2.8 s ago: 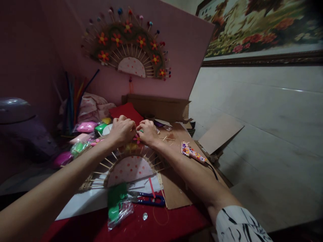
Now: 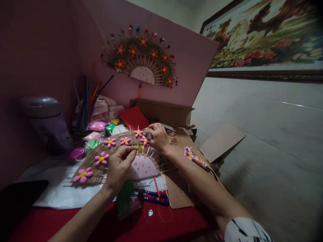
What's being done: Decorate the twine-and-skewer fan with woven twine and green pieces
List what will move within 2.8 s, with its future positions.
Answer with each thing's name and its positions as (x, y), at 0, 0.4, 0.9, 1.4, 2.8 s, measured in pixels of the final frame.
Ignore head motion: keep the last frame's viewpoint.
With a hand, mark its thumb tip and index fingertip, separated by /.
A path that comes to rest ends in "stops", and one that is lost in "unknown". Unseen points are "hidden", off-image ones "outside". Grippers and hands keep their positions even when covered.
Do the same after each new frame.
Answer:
green clay lump: (149, 136) (150, 136) (150, 138) (150, 138) (163, 150)
left hand: (137, 151)/(138, 150) (138, 152)/(139, 151) (138, 152)/(140, 152) (139, 153)/(140, 153) (139, 151)/(139, 157)
right hand: (147, 137)/(144, 134) (148, 136)/(146, 136) (147, 138)/(144, 136) (146, 137)/(144, 136) (162, 141)/(159, 139)

